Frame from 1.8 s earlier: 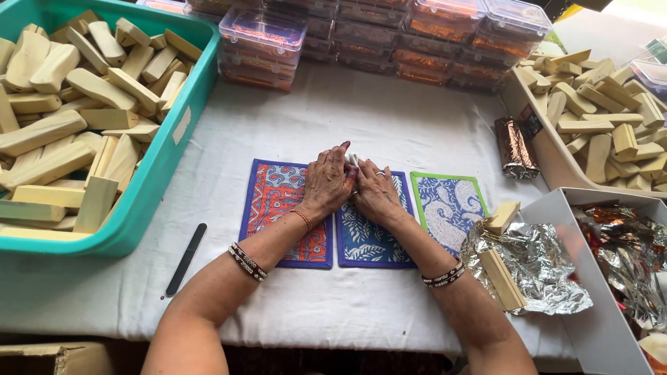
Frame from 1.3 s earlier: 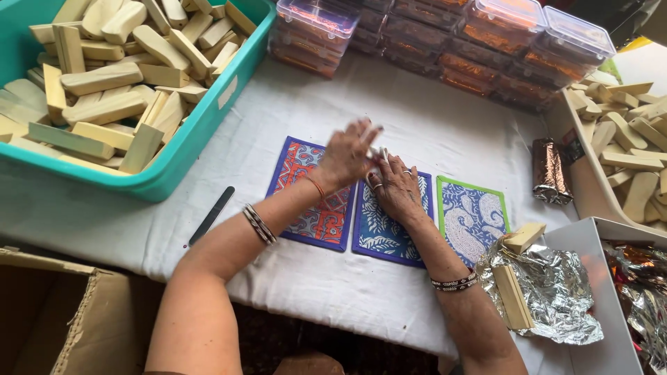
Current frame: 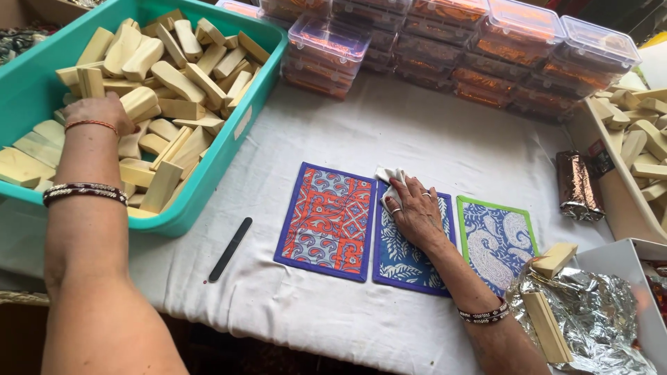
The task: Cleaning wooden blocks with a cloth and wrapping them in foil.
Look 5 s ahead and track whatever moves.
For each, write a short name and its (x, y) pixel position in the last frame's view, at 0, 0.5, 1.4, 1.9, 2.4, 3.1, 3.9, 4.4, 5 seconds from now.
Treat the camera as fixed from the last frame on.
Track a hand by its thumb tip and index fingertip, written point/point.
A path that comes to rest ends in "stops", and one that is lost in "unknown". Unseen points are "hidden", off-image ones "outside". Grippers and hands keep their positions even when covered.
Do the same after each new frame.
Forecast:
white cloth: (391, 180) (386, 178) (387, 180) (388, 178) (390, 177) (404, 171) (399, 173) (441, 168) (423, 171)
pale contoured wooden block: (135, 104) (145, 83) (159, 116) (280, 132) (313, 138) (366, 166) (422, 195) (419, 190) (414, 186)
pale contoured wooden block: (142, 114) (147, 107) hidden hidden hidden (281, 161) stops
left hand: (134, 128)/(108, 103) (135, 109)/(125, 90) (158, 138)/(134, 110) (261, 145)/(268, 121) (310, 153)/(303, 131) (394, 170)/(390, 168) (403, 201)/(402, 187) (415, 197)/(410, 186) (410, 196)/(405, 182)
right hand: (388, 199)/(393, 179) (384, 199)/(390, 179) (384, 197)/(389, 178) (386, 197)/(391, 178) (389, 194)/(393, 179) (411, 184)/(409, 171) (409, 184)/(413, 173) (454, 170)/(455, 169) (437, 180)/(439, 170)

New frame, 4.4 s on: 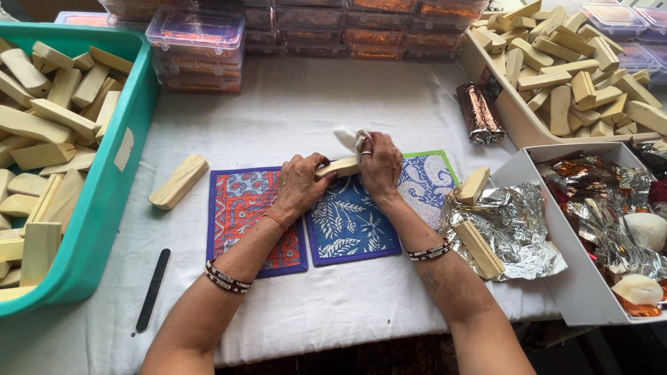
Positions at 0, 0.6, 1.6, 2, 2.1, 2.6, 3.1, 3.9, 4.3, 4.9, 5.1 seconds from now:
white cloth: (352, 140) (338, 147) (346, 133) (344, 147) (344, 147) (324, 160) (316, 159) (305, 158) (360, 130) (354, 148) (358, 127)
left hand: (335, 176)/(328, 166) (331, 176)/(323, 163) (330, 162)/(325, 160) (335, 172)/(325, 156) (335, 177)/(325, 156) (326, 182)/(315, 161) (332, 169)/(322, 171) (330, 178)/(322, 173) (333, 163)/(321, 173) (328, 162)/(317, 176) (335, 168)/(324, 161)
right hand: (364, 138)/(366, 136) (352, 152)/(352, 142) (359, 144)/(361, 139) (355, 151)/(356, 145) (358, 148)/(359, 144) (324, 172)/(327, 156) (335, 158)/(334, 152) (321, 169)/(326, 153) (369, 138)/(370, 139) (362, 149)/(361, 147) (366, 140)/(369, 140)

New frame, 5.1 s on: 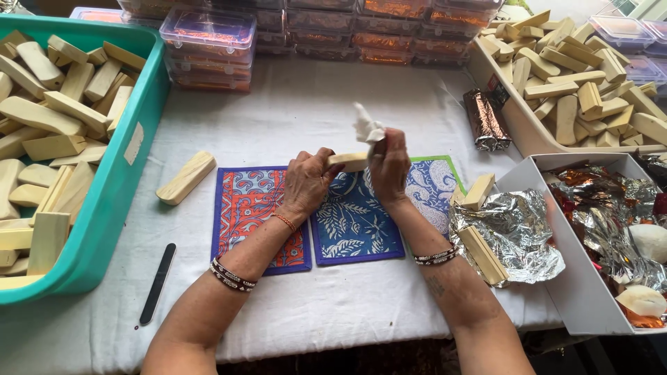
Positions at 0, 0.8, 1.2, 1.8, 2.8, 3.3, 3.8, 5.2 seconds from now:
white cloth: (367, 126) (365, 133) (328, 155) (325, 150) (370, 144) (360, 138) (348, 140) (344, 128)
pale contoured wooden block: (347, 161) (351, 160) (332, 168) (326, 165) (347, 157) (356, 133) (339, 162) (349, 136)
left hand: (343, 166)/(332, 159) (346, 178)/(338, 158) (337, 177)/(325, 161) (332, 161)/(325, 169) (331, 154)/(331, 167) (351, 182)/(344, 147) (340, 171)/(329, 145) (343, 166)/(331, 146)
right hand: (375, 139)/(377, 139) (374, 140)/(373, 145) (342, 161)/(339, 146) (340, 160)/(341, 151) (373, 141)/(370, 146) (354, 145)/(364, 120) (355, 145)/(356, 154) (350, 149)/(353, 130)

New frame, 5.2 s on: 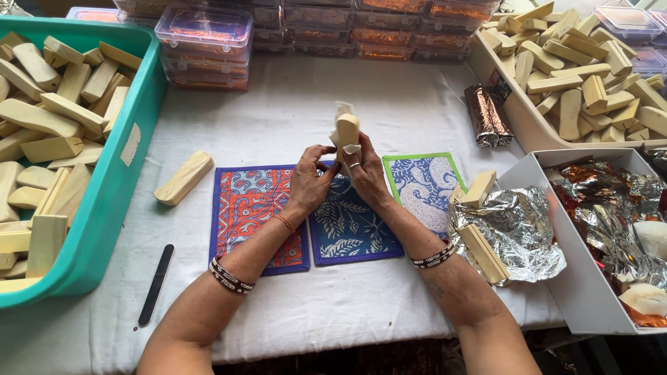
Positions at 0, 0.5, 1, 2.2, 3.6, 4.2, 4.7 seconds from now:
white cloth: (342, 129) (345, 153) (311, 160) (374, 124) (379, 129) (355, 138) (348, 147)
pale contoured wooden block: (347, 136) (342, 167) hidden (345, 148) (356, 165) (340, 140) (333, 166)
left hand: (341, 167)/(329, 147) (342, 178)/(331, 161) (329, 178)/(324, 171) (322, 150)/(328, 152) (341, 165)/(351, 167) (341, 181)/(322, 137) (328, 176)/(325, 161)
right hand: (347, 150)/(351, 131) (353, 147)/(365, 159) (325, 171)/(322, 151) (374, 137)/(372, 136) (385, 130)/(372, 139) (338, 154)/(340, 139) (347, 159)/(346, 152)

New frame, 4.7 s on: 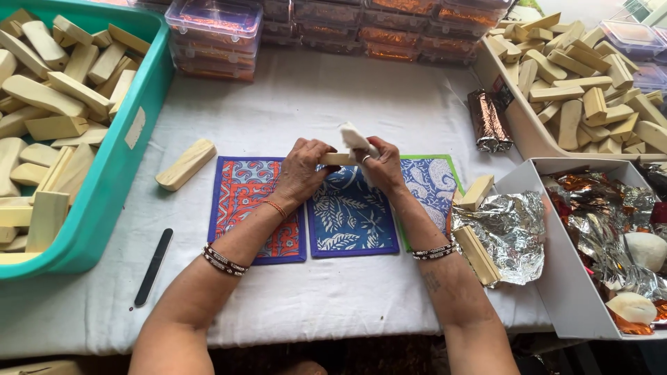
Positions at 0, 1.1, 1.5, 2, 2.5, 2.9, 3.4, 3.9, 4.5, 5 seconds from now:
white cloth: (356, 142) (348, 148) (373, 142) (346, 120) (350, 158) (370, 137) (351, 148) (370, 141) (368, 138) (374, 138)
pale contoured wooden block: (340, 159) (336, 155) (357, 157) (353, 135) (339, 163) (351, 163) (343, 163) (320, 140) (312, 128) (312, 128)
pale contoured wooden block: (185, 164) (185, 164) (185, 164) (185, 164) (185, 164) (185, 164) (185, 164) (185, 164) (179, 166) (318, 126)
left hand: (335, 169)/(332, 154) (338, 153)/(339, 156) (347, 158)/(348, 162) (345, 169)/(342, 156) (344, 171)/(340, 147) (341, 174)/(336, 159) (338, 173)/(332, 162) (310, 154)/(303, 137) (211, 153)/(213, 137) (311, 126)/(303, 106)
right hand: (355, 153)/(354, 146) (366, 142)/(365, 132) (392, 133)/(380, 133) (348, 145)/(350, 129) (345, 157)/(352, 153) (375, 136)/(376, 139) (363, 144)/(365, 149) (381, 138)/(385, 147) (379, 136)/(384, 145) (385, 134)/(386, 143)

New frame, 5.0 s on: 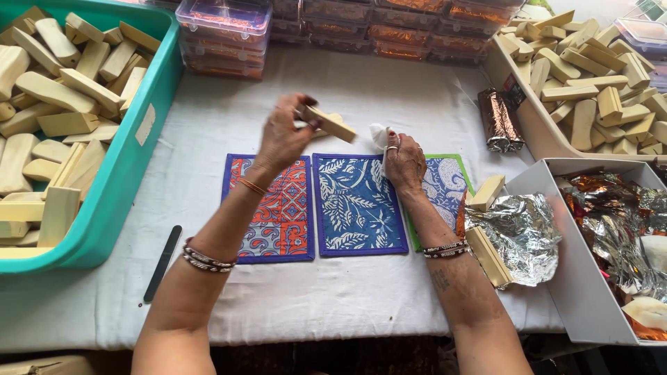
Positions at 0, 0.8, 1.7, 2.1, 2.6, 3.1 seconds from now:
white cloth: (381, 136) (363, 135) (366, 131) stops
pale contoured wooden block: (328, 124) (354, 165) (353, 162) stops
left hand: (319, 124)/(312, 105) (349, 178)/(340, 138) (411, 307)/(433, 289) (395, 317)/(421, 296) (398, 333)/(433, 304) (354, 177)/(347, 147)
right hand: (393, 132)/(394, 142) (367, 144)/(371, 141) (371, 142)/(373, 141) stops

